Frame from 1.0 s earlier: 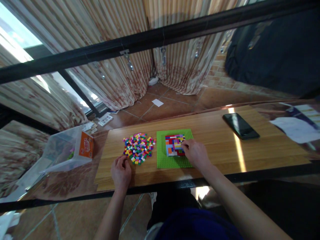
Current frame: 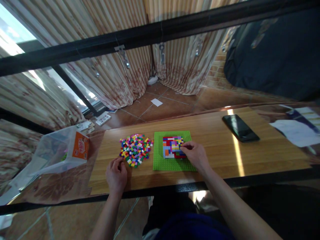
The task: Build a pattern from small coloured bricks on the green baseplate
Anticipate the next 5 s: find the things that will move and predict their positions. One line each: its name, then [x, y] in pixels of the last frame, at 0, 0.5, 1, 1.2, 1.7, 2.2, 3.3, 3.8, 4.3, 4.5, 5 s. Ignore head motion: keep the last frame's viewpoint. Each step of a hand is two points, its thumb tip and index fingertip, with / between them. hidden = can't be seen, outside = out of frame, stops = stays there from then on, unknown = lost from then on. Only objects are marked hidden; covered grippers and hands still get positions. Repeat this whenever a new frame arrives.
black smartphone: [241, 128] [241, 128] [233, 126] [231, 125] [229, 126] [229, 125] hidden hidden [241, 129] stops
right hand: [181, 147]/[181, 148] [197, 141]/[196, 141] [230, 131]/[248, 124] [227, 129]/[242, 123] [226, 127]/[241, 122] [226, 129]/[245, 121] unknown

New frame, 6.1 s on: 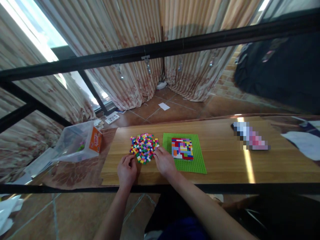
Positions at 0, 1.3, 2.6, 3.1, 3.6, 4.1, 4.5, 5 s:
right hand: [155, 154]/[152, 157] [198, 152]/[198, 154] [190, 150]/[190, 149] [189, 150]/[191, 149] [190, 150]/[193, 146] [188, 149]/[193, 143] [181, 150]/[190, 140] [175, 152]/[175, 144]

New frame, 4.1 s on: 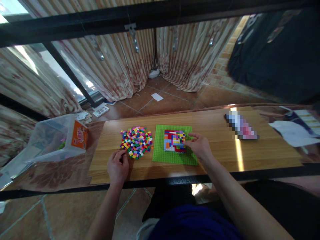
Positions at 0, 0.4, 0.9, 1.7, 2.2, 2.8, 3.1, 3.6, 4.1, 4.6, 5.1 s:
right hand: [182, 141]/[186, 135] [175, 144]/[183, 132] [168, 146]/[168, 137] [155, 149]/[153, 152] [192, 139]/[191, 139] [192, 138]/[190, 139] [190, 138]/[189, 138] [190, 137]/[190, 137] [189, 135]/[189, 137] [189, 136]/[189, 138] [152, 154]/[150, 153]

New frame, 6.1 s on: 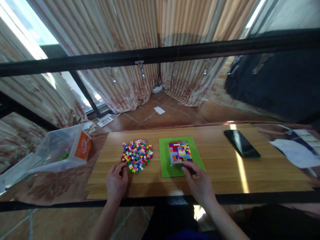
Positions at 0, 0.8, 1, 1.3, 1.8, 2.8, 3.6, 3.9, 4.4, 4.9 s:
right hand: [184, 168]/[181, 164] [190, 154]/[190, 155] [191, 154]/[190, 155] [190, 155]/[189, 155] [191, 156]/[189, 155] [192, 153]/[190, 152] [190, 153]/[188, 154] [179, 158]/[177, 157] [152, 159]/[149, 157] [152, 162]/[150, 159]

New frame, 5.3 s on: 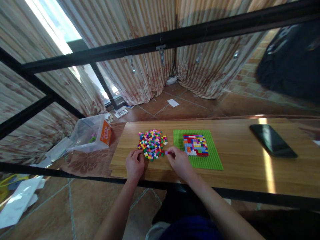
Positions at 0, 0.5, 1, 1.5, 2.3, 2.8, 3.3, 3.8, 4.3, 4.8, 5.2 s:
small dark purple brick: [170, 153] [199, 158] [196, 162] [195, 170] [196, 167] [195, 147] [195, 146] [194, 145] [194, 145] hidden hidden
small red brick: [169, 153] [197, 158] [194, 162] [193, 170] [183, 164] [176, 162] stops
small lilac brick: [166, 153] [195, 158] [192, 162] [190, 169] [180, 164] [174, 162] stops
left hand: [141, 154]/[144, 153] [141, 154]/[143, 152] [155, 159]/[153, 152] [190, 170]/[190, 171] [183, 165]/[182, 167] [175, 163]/[175, 166] stops
right hand: [168, 154]/[166, 155] [197, 159]/[194, 156] [195, 163]/[192, 160] [196, 173]/[194, 168] [197, 167]/[194, 166] [197, 150]/[193, 150] [196, 148]/[194, 150] [198, 148]/[195, 149] [195, 146]/[193, 148] [188, 155]/[185, 155] [178, 163]/[174, 163]

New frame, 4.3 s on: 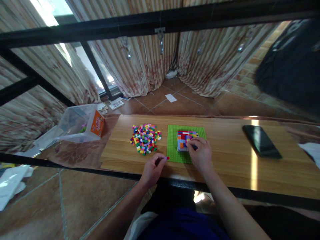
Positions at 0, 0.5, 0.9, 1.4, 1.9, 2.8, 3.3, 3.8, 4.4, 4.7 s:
small red brick: [168, 158] [168, 157] [168, 158] [170, 159] [189, 147] [191, 144] [189, 142] [188, 143] hidden hidden
right hand: [188, 143]/[186, 144] [180, 151]/[177, 151] [169, 159]/[165, 158] [172, 159]/[169, 159] [191, 148]/[190, 147] [192, 145]/[191, 144] [190, 143]/[188, 144] [189, 142]/[188, 144] [171, 162]/[168, 160] [171, 161]/[169, 162]

